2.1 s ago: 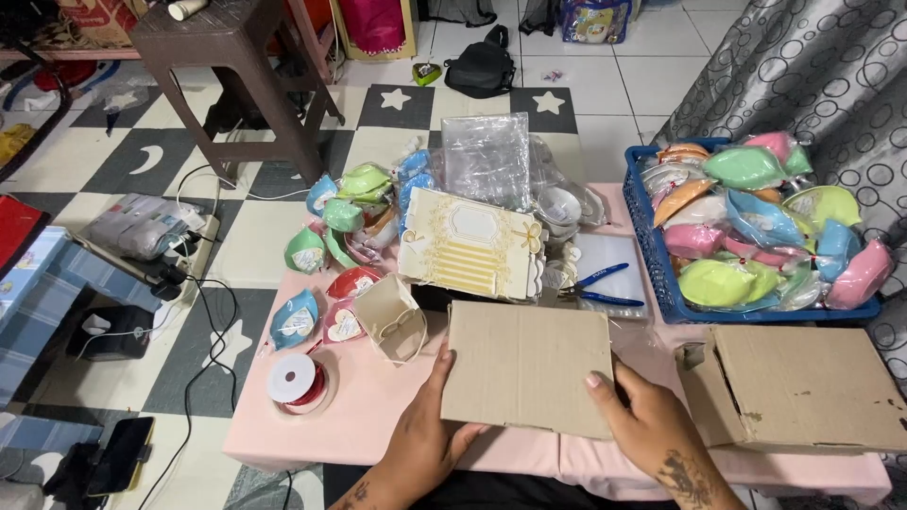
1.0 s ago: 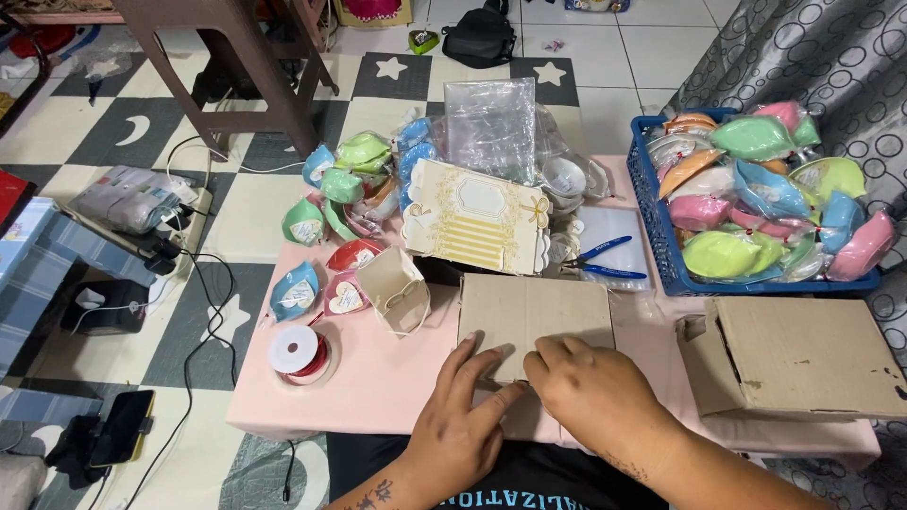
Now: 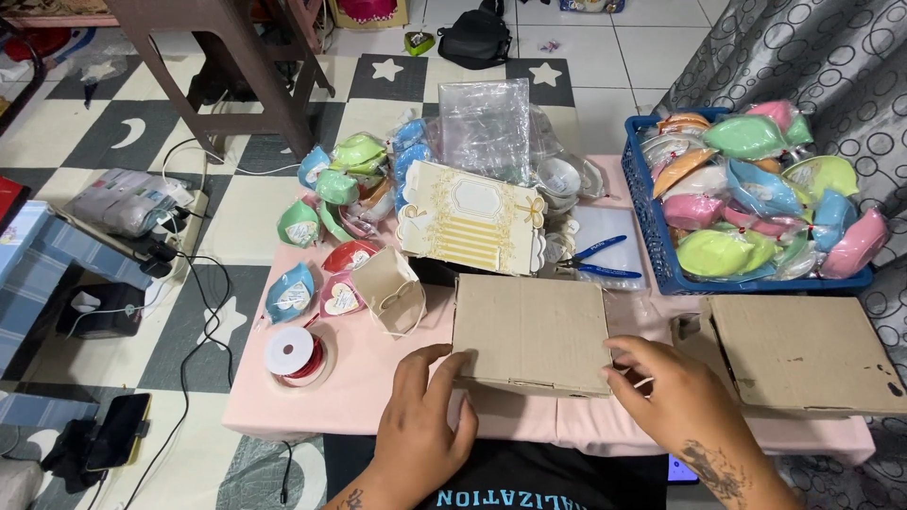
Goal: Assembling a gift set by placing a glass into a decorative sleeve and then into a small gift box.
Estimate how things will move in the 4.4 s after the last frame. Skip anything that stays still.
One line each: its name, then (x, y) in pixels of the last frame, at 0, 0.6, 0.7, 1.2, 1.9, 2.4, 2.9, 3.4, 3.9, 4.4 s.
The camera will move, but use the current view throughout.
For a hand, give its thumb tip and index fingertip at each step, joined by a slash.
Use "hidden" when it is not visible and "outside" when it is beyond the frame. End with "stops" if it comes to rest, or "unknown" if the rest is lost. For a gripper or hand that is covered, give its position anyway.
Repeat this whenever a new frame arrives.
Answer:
brown cardboard box of glasses: (531, 334) (535, 344) (535, 343) (536, 337) (522, 334) (532, 356) stops
clear printed drinking glass: hidden hidden (529, 307) (529, 307) (522, 304) (529, 309) (522, 343) (551, 296) (549, 305) (616, 273)
cream and gold gift box with window and cord handle: (388, 289) (388, 289) (388, 289) (388, 289) (388, 289) (388, 289) (388, 289) (390, 290) (404, 286) (499, 303)
left hand: (463, 396)/(464, 355) (462, 373)/(449, 311) (469, 363)/(456, 303) (476, 374)/(492, 354) (468, 382)/(476, 356) (482, 378)/(480, 337) (512, 395)/(475, 328) (413, 332)/(338, 279) (386, 303)/(351, 250) (477, 288)/(482, 235)
right hand: (608, 380)/(609, 346) (623, 353)/(640, 303) (620, 331)/(652, 272) (594, 257)/(588, 224) (556, 293)/(548, 301) (560, 283)/(560, 295) (525, 363)/(529, 274) (561, 283)/(563, 250) (558, 285)/(559, 258) (660, 247)/(632, 228)

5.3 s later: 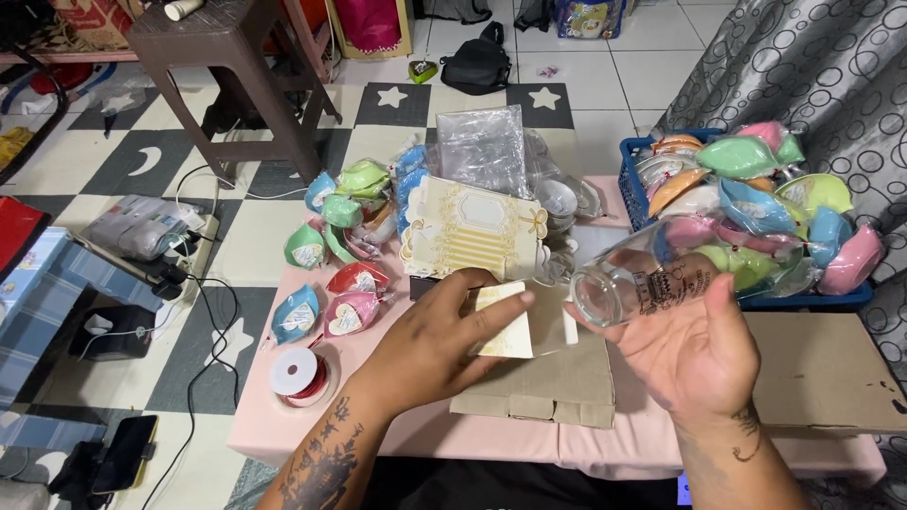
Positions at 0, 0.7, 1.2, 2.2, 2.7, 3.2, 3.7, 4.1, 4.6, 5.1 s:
clear printed drinking glass: (645, 276) (645, 291) (559, 307) (537, 309) (520, 325) (533, 360) (525, 372) (520, 375) (530, 374) (534, 384)
cream and gold gift box with window and cord handle: (522, 322) (522, 335) (503, 317) (546, 300) (533, 328) (547, 360) (539, 367) (534, 370) (544, 372) (549, 379)
left hand: (501, 350)/(524, 299) (475, 360)/(527, 330) (493, 357)/(496, 272) (492, 306)/(483, 257) (476, 290)/(495, 265) (493, 323)/(507, 292) (491, 339)/(502, 304) (492, 343)/(503, 309) (500, 349)/(498, 317) (503, 346)/(508, 324)
right hand: (720, 277)/(650, 231) (734, 290)/(660, 231) (588, 349)/(558, 333) (618, 291)/(610, 274) (613, 364)/(591, 332) (626, 360)/(595, 361) (608, 373)/(580, 365) (609, 373)/(566, 354) (626, 385)/(584, 366) (636, 387)/(577, 371)

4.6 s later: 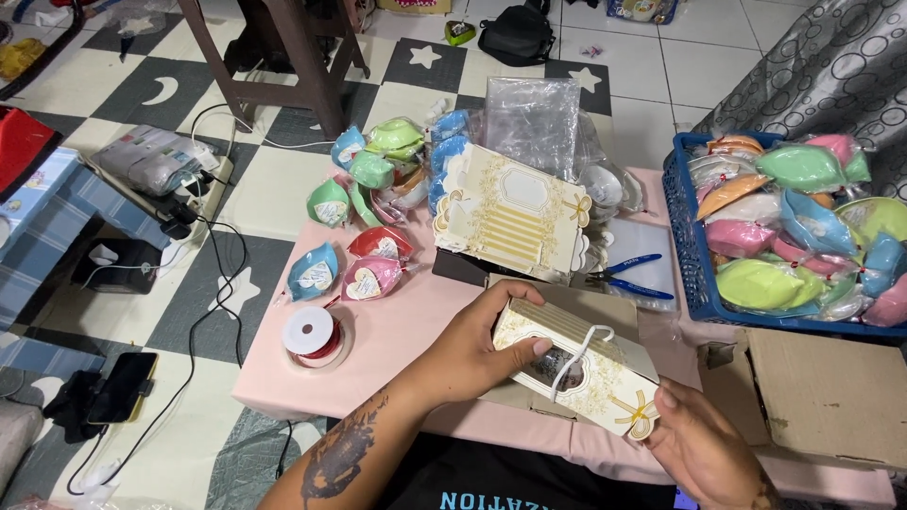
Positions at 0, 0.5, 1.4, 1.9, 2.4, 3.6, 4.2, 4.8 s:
clear printed drinking glass: (561, 368) (566, 380) (569, 381) (571, 390) (568, 405) (555, 337) (556, 349) (557, 348)
cream and gold gift box with window and cord handle: (578, 368) (584, 377) (584, 375) (586, 382) (586, 393) (566, 316) (573, 328) (567, 335)
left hand: (542, 340)/(540, 306) (546, 338)/(549, 314) (554, 373)/(547, 312) (543, 370)/(550, 317) (546, 413)/(556, 328) (528, 345)/(504, 303) (534, 355)/(512, 309) (527, 339)/(515, 310)
right hand: (658, 392)/(612, 366) (672, 396)/(605, 370) (623, 385)/(602, 359) (660, 401)/(607, 361) (653, 422)/(603, 389) (602, 298)/(576, 280) (627, 308)/(597, 307) (628, 337)/(594, 323)

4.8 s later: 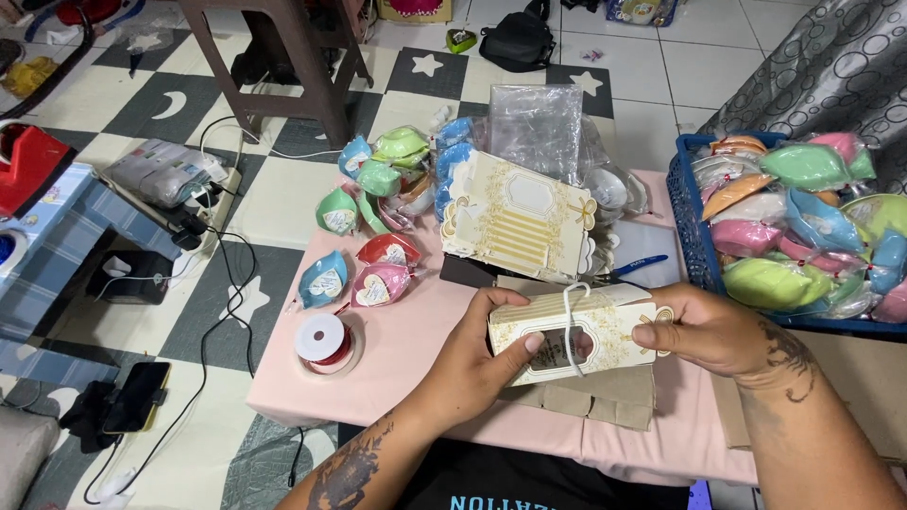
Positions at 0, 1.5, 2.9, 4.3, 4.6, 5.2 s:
clear printed drinking glass: (564, 347) (565, 369) (570, 351) (556, 325) (553, 330) (555, 348)
cream and gold gift box with window and cord handle: (574, 334) (574, 336) (566, 347) (562, 298) (560, 296) (564, 349)
left hand: (535, 338)/(522, 310) (529, 361)/(519, 310) (537, 346)/(541, 302) (551, 307)/(538, 249) (567, 319)/(539, 244) (555, 367)/(540, 306)
right hand: (634, 335)/(601, 322) (654, 352)/(617, 322) (593, 328)/(609, 334) (574, 307)/(575, 235) (573, 302)/(577, 236) (619, 356)/(596, 337)

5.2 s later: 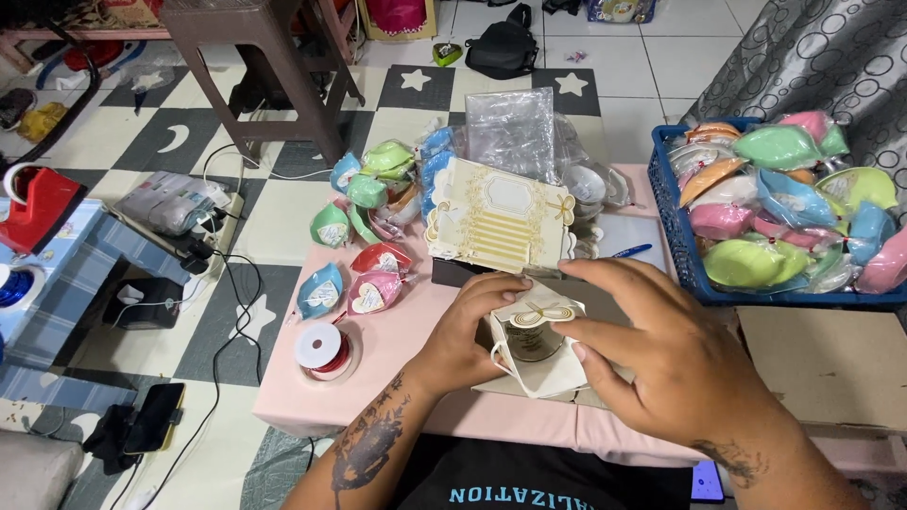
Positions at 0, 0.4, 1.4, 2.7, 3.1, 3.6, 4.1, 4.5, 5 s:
cream and gold gift box with window and cord handle: (540, 340) (537, 342) (541, 300) (533, 275) stops
left hand: (535, 358)/(514, 301) (533, 365)/(511, 302) (530, 316)/(519, 258) (532, 327)/(528, 244) (530, 330)/(527, 241) (532, 329)/(528, 245) (530, 326)/(531, 253) (531, 336)/(530, 254) (537, 338)/(531, 251)
right hand: (581, 340)/(560, 324) (562, 367)/(558, 324) (574, 279)/(570, 259) (529, 299)/(542, 270) (526, 296)/(541, 269) (544, 296)/(541, 283) (554, 307)/(574, 305) (553, 309)/(557, 303) (550, 308)/(545, 300)

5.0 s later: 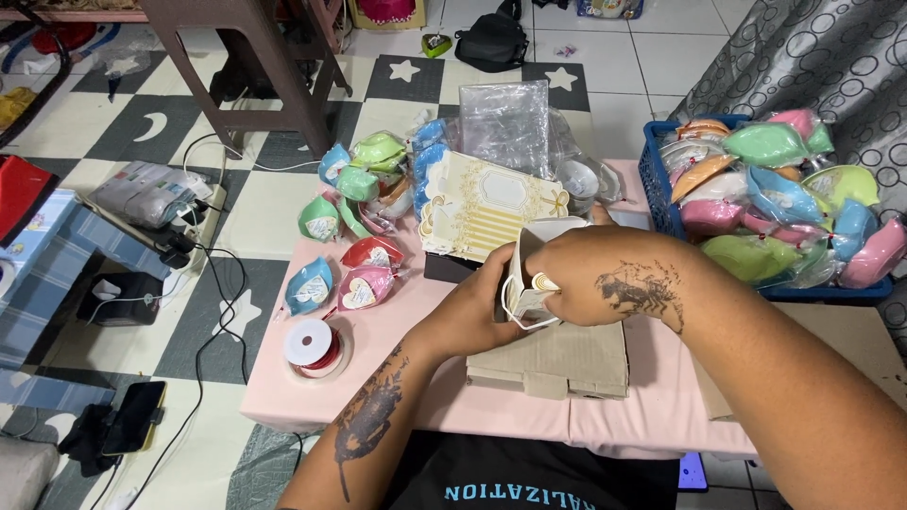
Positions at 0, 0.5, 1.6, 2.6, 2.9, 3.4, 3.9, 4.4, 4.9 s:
cream and gold gift box with window and cord handle: (530, 276) (549, 278) (556, 280) (552, 285) (548, 286) (544, 286) (547, 285) (548, 283) (551, 294)
left hand: (532, 334)/(526, 247) (511, 338)/(505, 249) (550, 318)/(549, 276) (538, 317)/(535, 306) (532, 311)/(535, 302) (531, 296)/(517, 247) (537, 288)/(538, 249) (537, 296)/(510, 241) (534, 330)/(534, 317)
right hand: (546, 305)/(539, 296) (603, 274)/(596, 234) (597, 306)/(607, 270) (579, 317)/(571, 301) (583, 308)/(573, 308) (579, 298)/(577, 277) (563, 292)/(564, 250) (574, 295)/(597, 247) (603, 336)/(577, 321)

